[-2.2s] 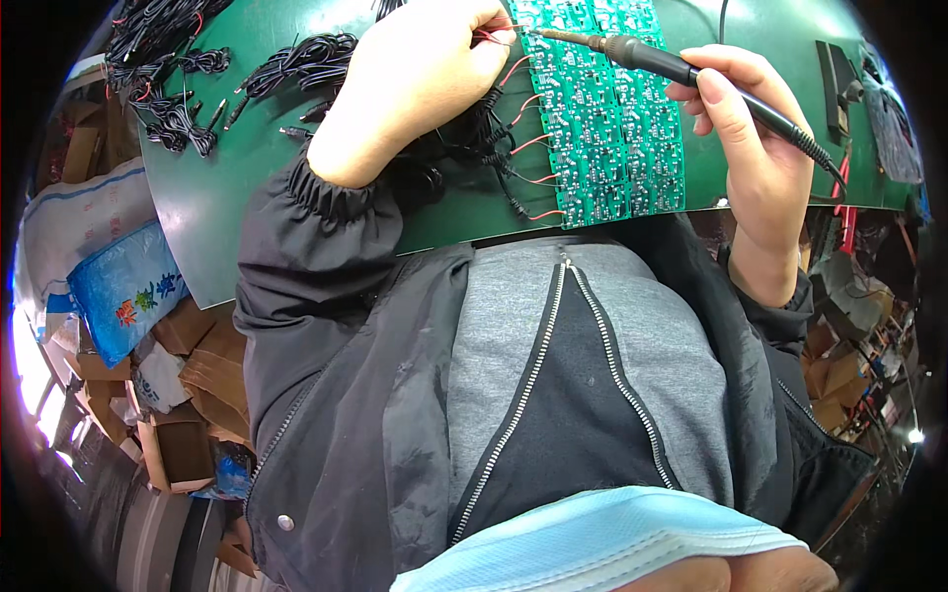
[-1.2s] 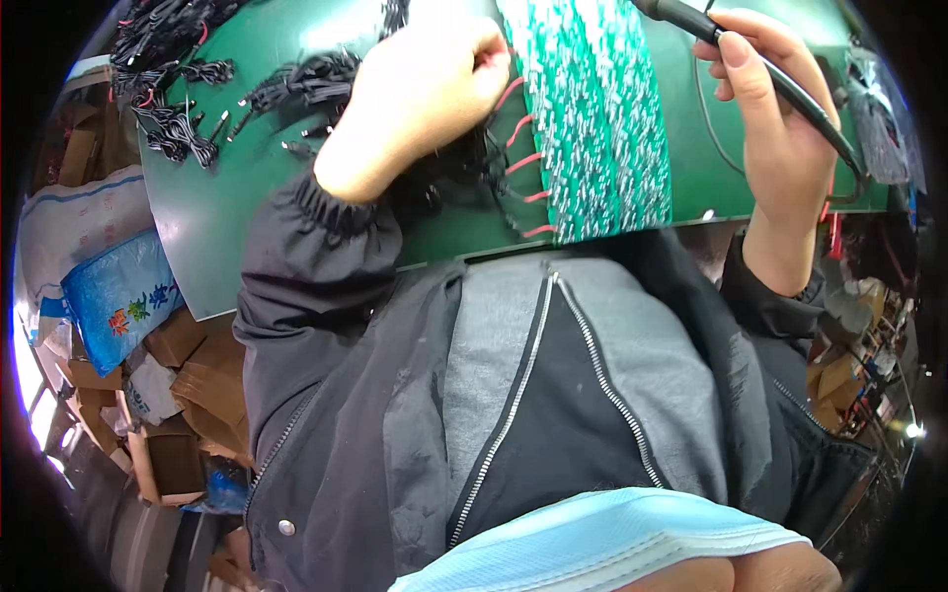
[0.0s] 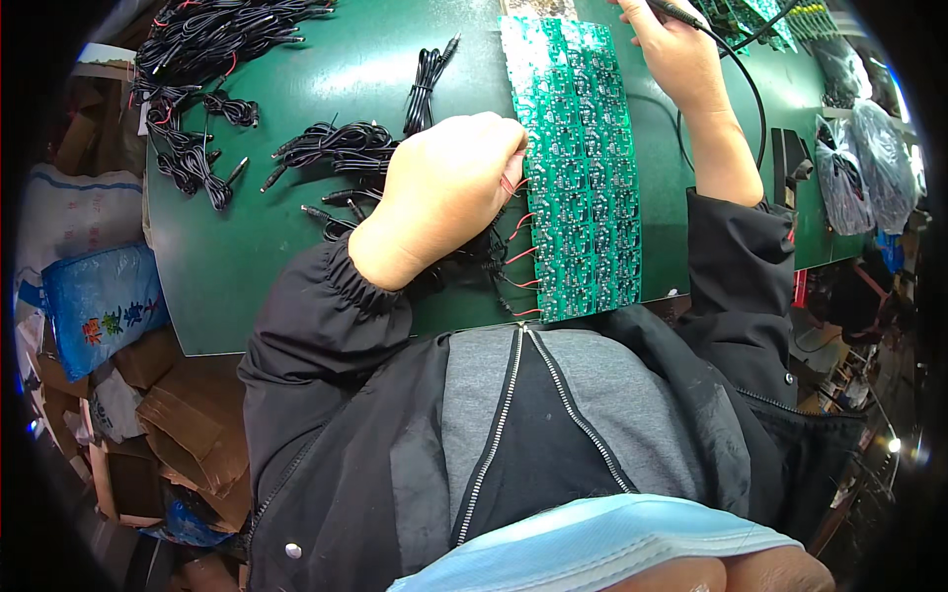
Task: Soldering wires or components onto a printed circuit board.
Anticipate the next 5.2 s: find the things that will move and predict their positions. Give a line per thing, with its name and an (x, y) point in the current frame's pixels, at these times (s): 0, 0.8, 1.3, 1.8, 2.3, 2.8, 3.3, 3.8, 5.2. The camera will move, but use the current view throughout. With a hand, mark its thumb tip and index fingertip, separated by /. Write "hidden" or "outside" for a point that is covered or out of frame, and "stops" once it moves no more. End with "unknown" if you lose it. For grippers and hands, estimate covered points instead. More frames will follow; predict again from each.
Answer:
black soldering iron: (674, 10) (669, 117) (656, 191) (654, 187) (666, 181) (687, 176) (686, 184) (652, 163) (663, 165)
left hand: (518, 154)/(517, 147) (511, 173)/(501, 160) (517, 145)/(506, 140) (515, 145)/(504, 138) (511, 142)/(499, 135) (470, 117)/(471, 112) (465, 117)/(464, 119) (509, 115)/(497, 102) (504, 113)/(498, 102)
right hand: outside (661, 22)/(652, 10) (678, 196)/(660, 170) (664, 193)/(647, 166) (688, 193)/(671, 164) (713, 192)/(694, 163) (714, 199)/(697, 170) (658, 172)/(648, 149) (680, 172)/(669, 146)

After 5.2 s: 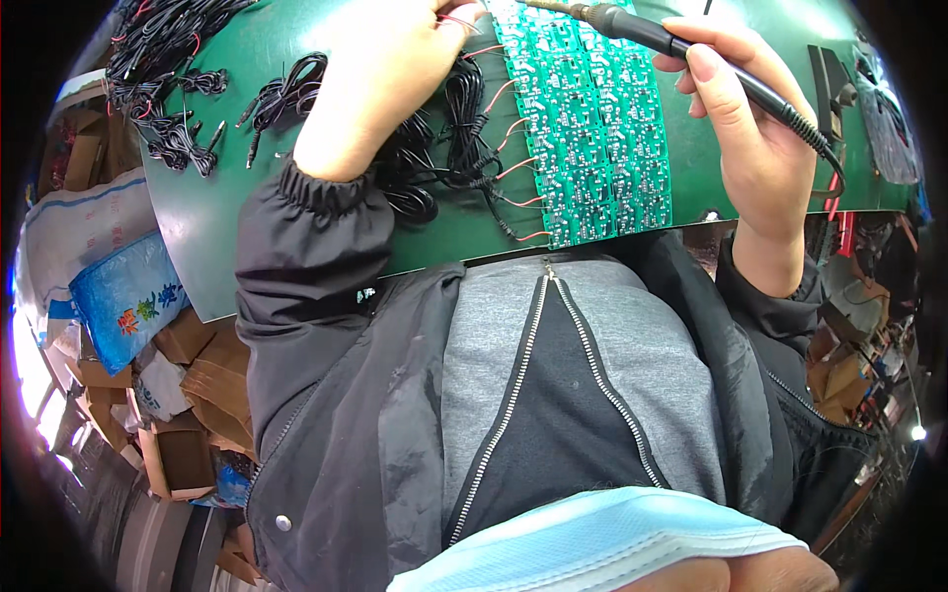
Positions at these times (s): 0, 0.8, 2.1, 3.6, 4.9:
black soldering iron: (678, 46) (677, 34) (660, 53) outside outside
left hand: (477, 13)/(470, 4) (490, 15)/(476, 6) (491, 25)/(480, 17) outside outside
right hand: (700, 53)/(682, 25) (689, 42)/(672, 19) (680, 66)/(654, 35) outside outside

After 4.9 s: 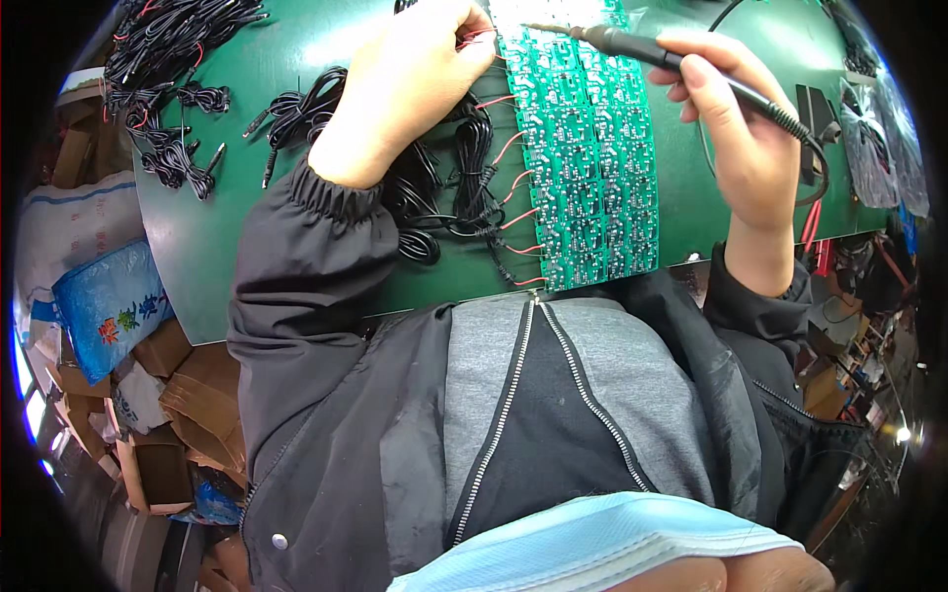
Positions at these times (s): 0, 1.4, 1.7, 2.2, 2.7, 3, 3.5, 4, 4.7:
black soldering iron: (667, 58) hidden hidden (654, 51) (657, 53) (676, 55) (720, 26) (680, 11) (683, 31)
bundled black cable with red lead: (404, 4) (404, 4) (404, 4) hidden hidden hidden (397, 72) hidden hidden
left hand: (492, 35)/(479, 29) (493, 44)/(483, 33) (493, 30)/(487, 22) (492, 29)/(477, 22) (492, 29)/(478, 21) (492, 30)/(478, 19) outside/(439, 9) outside/(456, 2) outside/(470, 0)
right hand: (692, 65)/(666, 39) outside outside (673, 57)/(646, 30) (668, 60)/(644, 32) (693, 65)/(675, 38) (712, 32)/(688, 5) (675, 13)/outside (626, 19)/outside

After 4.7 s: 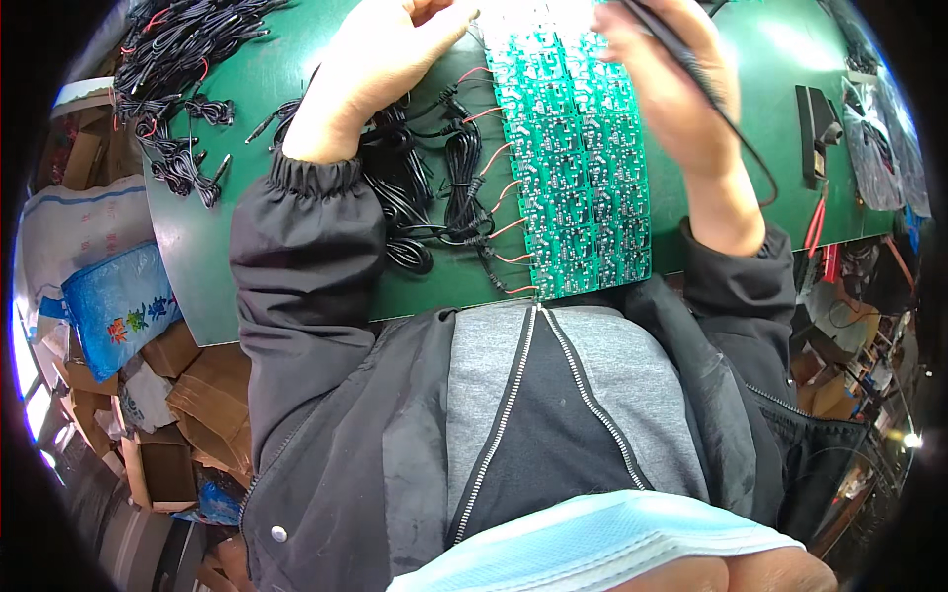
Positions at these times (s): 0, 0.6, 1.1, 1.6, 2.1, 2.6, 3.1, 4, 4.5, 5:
black soldering iron: (659, 33) (591, 22) (663, 28) (627, 36) (655, 32) (685, 32) (656, 29) (613, 36) (636, 20) (649, 5)
right hand: (603, 25)/outside (543, 18)/outside (643, 23)/(629, 8) (613, 37)/(600, 21) (631, 26)/(619, 8) (641, 17)/outside (624, 24)/(612, 6) (591, 40)/(584, 21) (619, 22)/(606, 4) (677, 22)/outside

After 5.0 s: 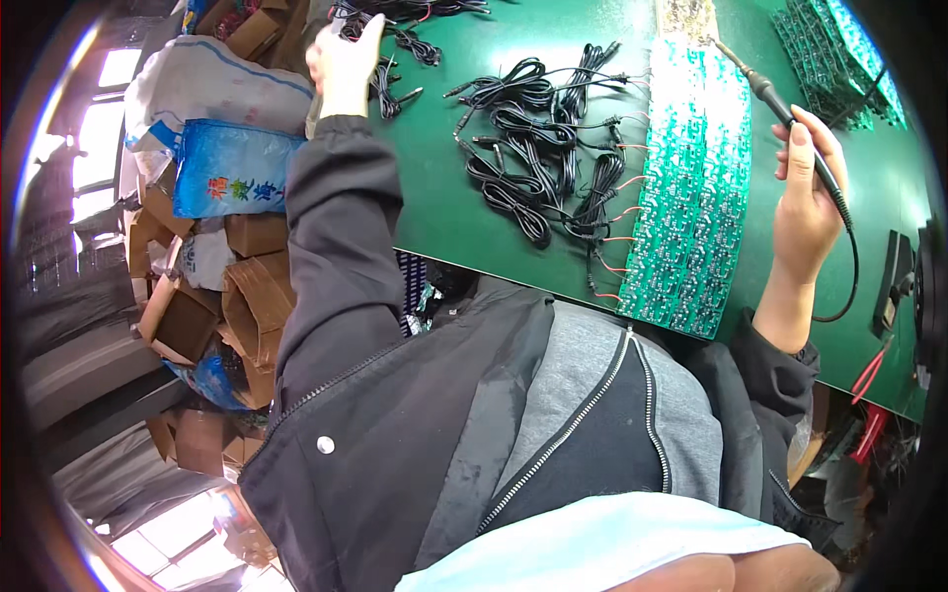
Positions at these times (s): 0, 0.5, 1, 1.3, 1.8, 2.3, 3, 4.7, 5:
black soldering iron: (785, 114) (781, 115) (785, 123) (788, 131) (789, 128) (784, 128) (794, 138) stops
bundled black cable with plug: (387, 92) (391, 111) (463, 102) (472, 99) (495, 62) stops
small black cable bundle with red lead: (419, 49) (365, 55) (503, 60) (512, 69) (497, 42) (492, 51) (507, 60) (502, 44) (502, 44)
left hand: (406, 11)/(369, 21) (392, 69)/(351, 56) (468, 37)/(463, 29) (500, 40)/(495, 22) (466, 37)/(467, 25) (535, 22)/(535, 16) (541, 16)/(527, 12) outside outside
right hand: (800, 133)/(795, 111) (784, 120)/(780, 102) (790, 124)/(785, 100) (785, 126)/(783, 104) (782, 124)/(781, 102) (777, 126)/(777, 105) (784, 123)/(780, 112) (783, 124)/(782, 101) (782, 131)/(780, 110)

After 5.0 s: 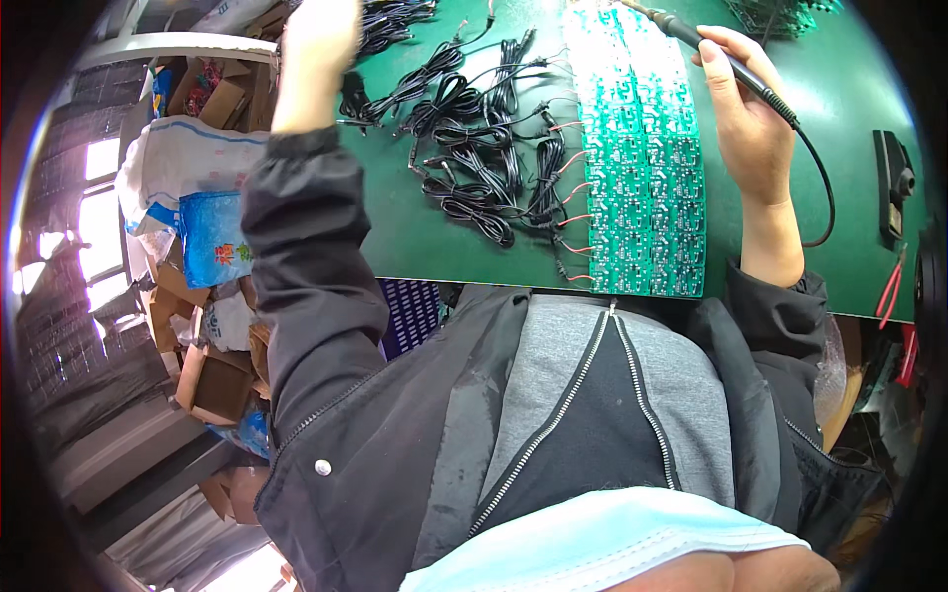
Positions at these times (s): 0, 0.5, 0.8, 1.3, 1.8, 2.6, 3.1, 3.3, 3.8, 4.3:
black soldering iron: (720, 55) (731, 61) (723, 57) (668, 40) (666, 38) outside outside (689, 4) (687, 15) (670, 30)
small black cable bundle with red lead: (434, 64) (454, 80) (439, 66) stops
left hand: outside (522, 10)/(520, 18) (559, 20)/(545, 22) (561, 24)/(548, 26) (562, 25)/(550, 26) (573, 21)/(556, 24) (571, 13)/(556, 18) (572, 15)/(553, 21) (561, 17)/(550, 16) (562, 15)/(551, 17)
right hand: (710, 54)/(702, 33) (707, 51)/(703, 39) (707, 54)/(702, 30) (650, 44)/(647, 34) (644, 40)/(638, 32) outside outside outside (662, 7)/(654, 0) (649, 31)/(642, 22)

